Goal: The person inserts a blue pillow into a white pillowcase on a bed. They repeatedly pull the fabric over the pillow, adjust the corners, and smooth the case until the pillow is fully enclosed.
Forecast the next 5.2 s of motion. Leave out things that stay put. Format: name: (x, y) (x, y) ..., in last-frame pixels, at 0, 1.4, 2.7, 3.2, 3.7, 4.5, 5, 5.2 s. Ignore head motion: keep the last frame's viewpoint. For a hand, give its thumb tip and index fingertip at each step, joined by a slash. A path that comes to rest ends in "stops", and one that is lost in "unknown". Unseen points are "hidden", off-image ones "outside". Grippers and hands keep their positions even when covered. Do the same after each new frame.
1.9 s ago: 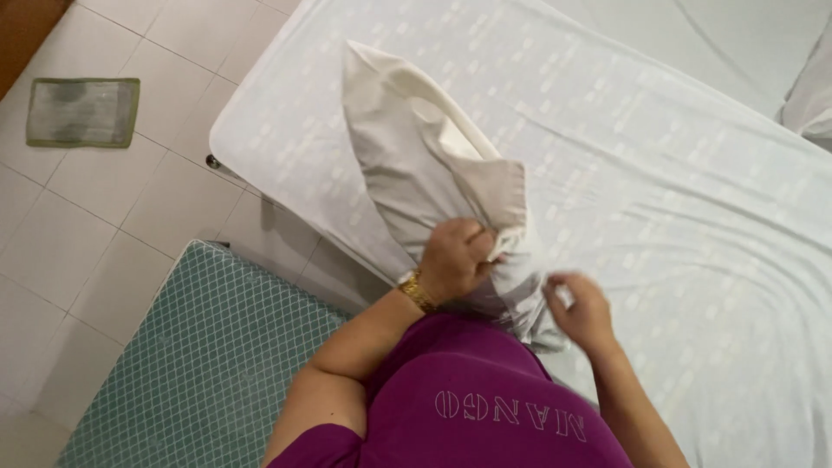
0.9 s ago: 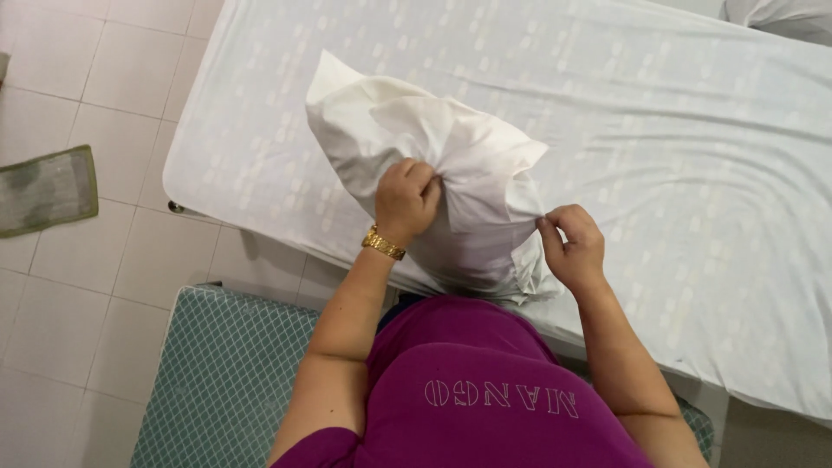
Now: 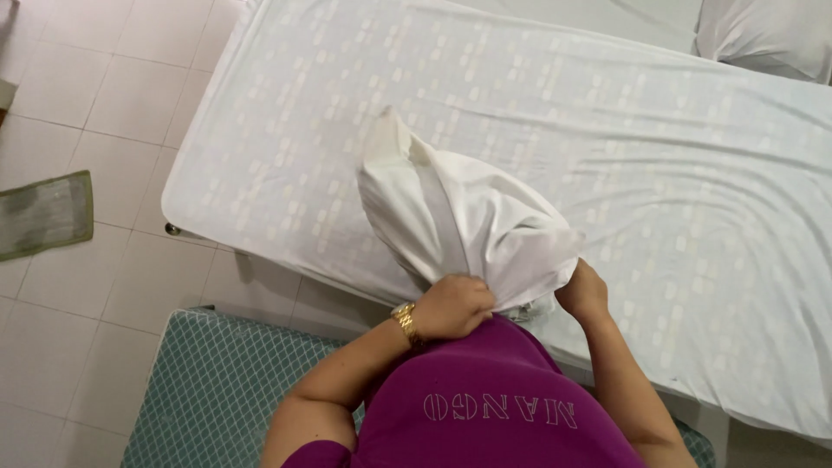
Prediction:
blue pillow in white pillowcase: (465, 218) (472, 270) (444, 234) (450, 234) (444, 292) (373, 239) (407, 255) (440, 265)
left hand: (492, 313)/(481, 311) (433, 276)/(435, 267) (394, 228)/(387, 233) (400, 230)/(395, 239) (418, 308)/(414, 313) (421, 290)/(401, 279) (451, 306)/(452, 304) (476, 326)/(475, 323)
right hand: (561, 276)/(562, 269) (549, 238)/(546, 241) (553, 269)/(557, 270) (547, 278)/(546, 273) (536, 223)/(530, 212) (419, 221)/(417, 216) (467, 225)/(458, 219) (487, 245)/(479, 229)

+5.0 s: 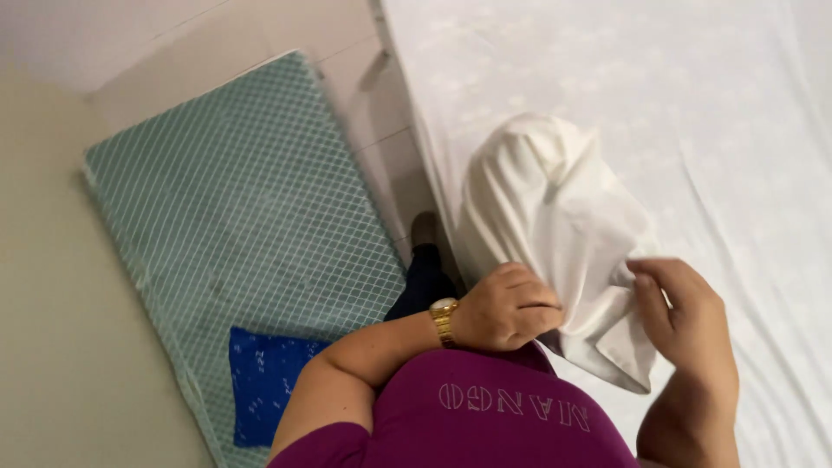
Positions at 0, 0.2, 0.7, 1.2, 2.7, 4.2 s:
blue pillow in white pillowcase: (562, 241) (572, 276) (602, 283) (611, 280) (603, 306) (612, 308)
left hand: (553, 319)/(555, 318) (542, 348)/(543, 345) (509, 202)/(511, 196) (521, 221)/(512, 224) (506, 221)/(505, 209) (497, 230)/(485, 235)
right hand: (638, 278)/(635, 264) (629, 309)/(637, 290) (641, 333)/(662, 296) (640, 301)/(647, 291) (640, 352)/(642, 338) (657, 359)/(658, 354)

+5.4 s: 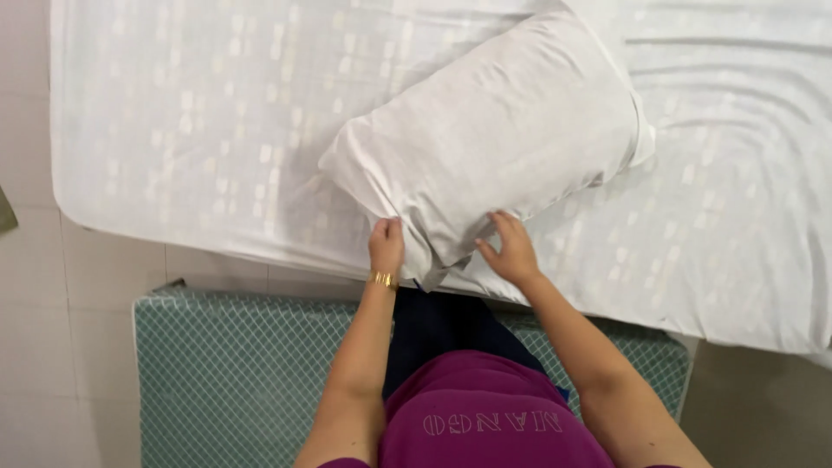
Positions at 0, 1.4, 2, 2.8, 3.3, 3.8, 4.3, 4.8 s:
blue pillow in white pillowcase: (491, 140) (463, 231) (442, 237) (389, 256) (427, 190) (394, 227) (386, 218) (478, 188)
left hand: (400, 223)/(401, 233) (372, 292)/(380, 281) (297, 316)/(286, 292) (193, 202)/(193, 193) outside (362, 252)/(358, 224) (361, 221)/(362, 216) (517, 175)/(501, 193)
right hand: (479, 240)/(491, 213) (456, 347)/(464, 317) (524, 385)/(521, 359) (606, 390)/(641, 346) (655, 214)/(670, 205) (505, 312)/(508, 305) (477, 329)/(483, 321) (480, 326)/(491, 290)

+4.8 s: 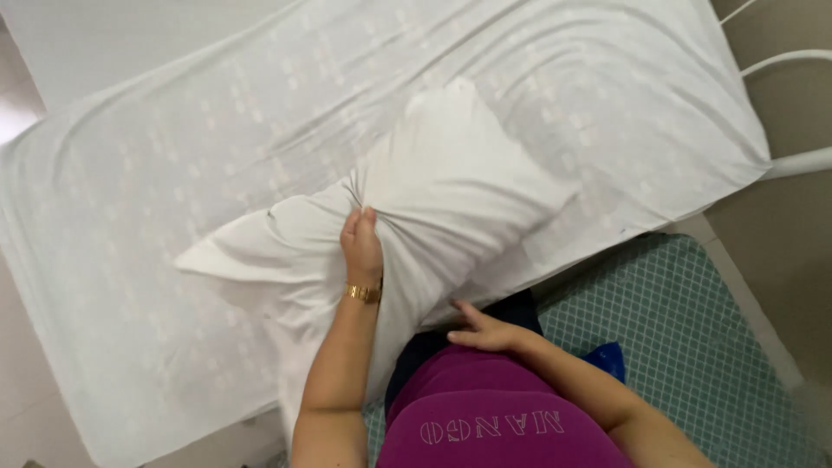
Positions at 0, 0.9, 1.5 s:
blue pillow in white pillowcase: (383, 234) (696, 41) (696, 41)
left hand: (376, 213)/(375, 232) (655, 169)/(641, 173) (634, 248)/(620, 248)
right hand: (453, 337)/(452, 301) (737, 175)/(740, 159) (612, 261)/(589, 226)

